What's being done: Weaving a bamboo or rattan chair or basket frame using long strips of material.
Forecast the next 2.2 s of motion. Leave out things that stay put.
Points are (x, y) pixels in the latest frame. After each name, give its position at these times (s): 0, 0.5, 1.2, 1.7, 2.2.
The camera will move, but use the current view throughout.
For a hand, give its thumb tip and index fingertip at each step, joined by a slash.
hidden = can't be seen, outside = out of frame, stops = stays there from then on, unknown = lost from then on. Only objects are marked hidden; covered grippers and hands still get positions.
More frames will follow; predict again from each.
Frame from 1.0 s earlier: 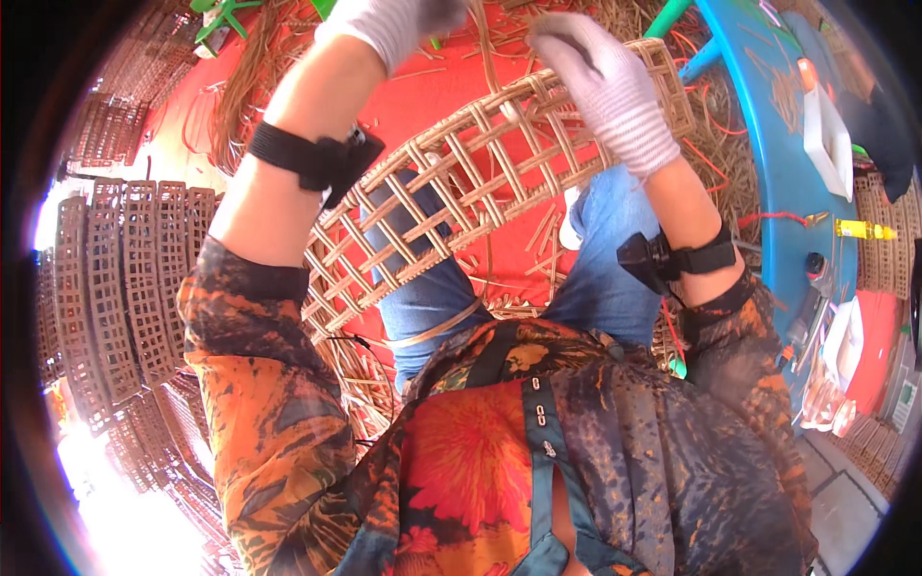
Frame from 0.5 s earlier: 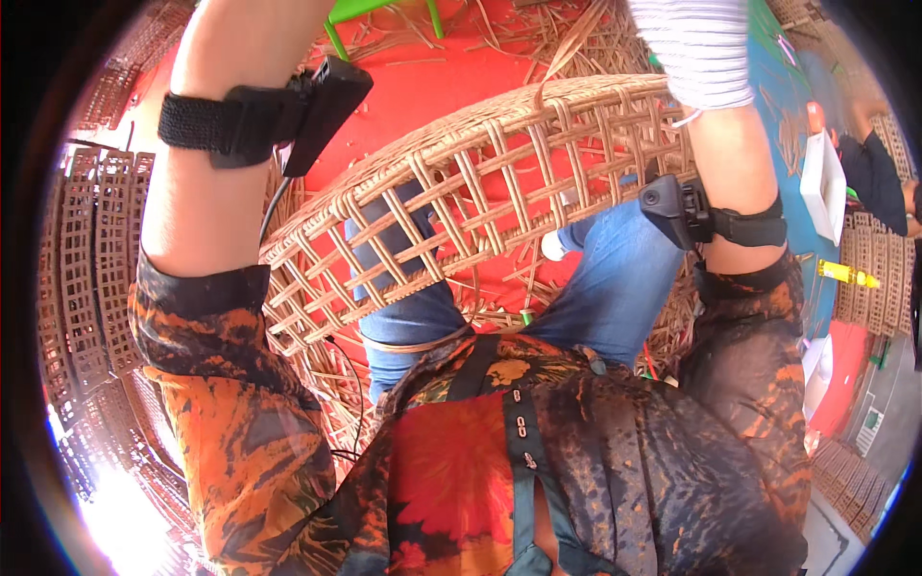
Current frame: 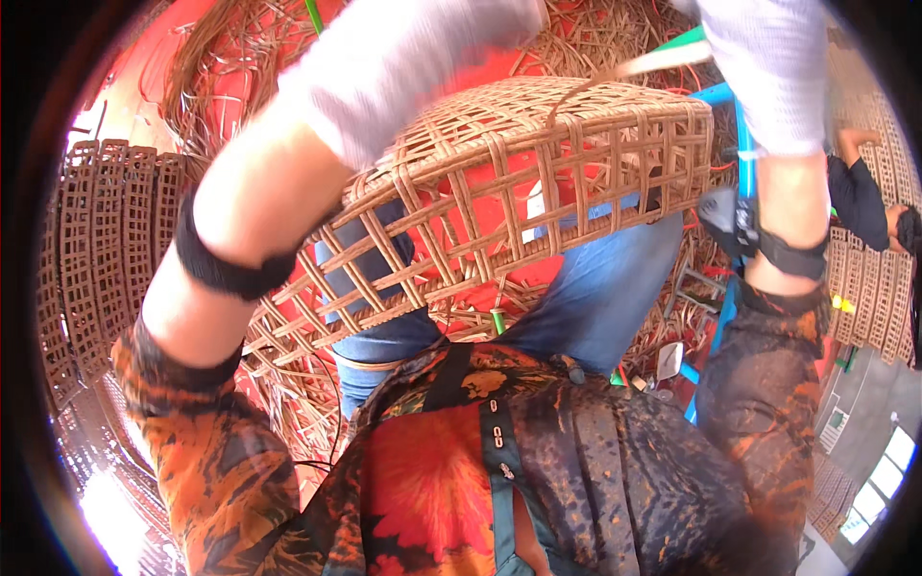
woven rattan basket frame: (483, 194) (476, 226) (480, 250) (474, 249) (468, 239)
long rattan weaving strip: (627, 69) (646, 186) (661, 244) (653, 232) (644, 220)
left hand: (501, 33)/(524, 6) (516, 343)/(560, 252) (539, 405)/(582, 334) (540, 402)/(580, 333) (541, 391)/(580, 321)
right hand: outside (688, 165)/(681, 144) (694, 230)/(693, 214) (694, 221)/(683, 197) (671, 200)/(659, 177)

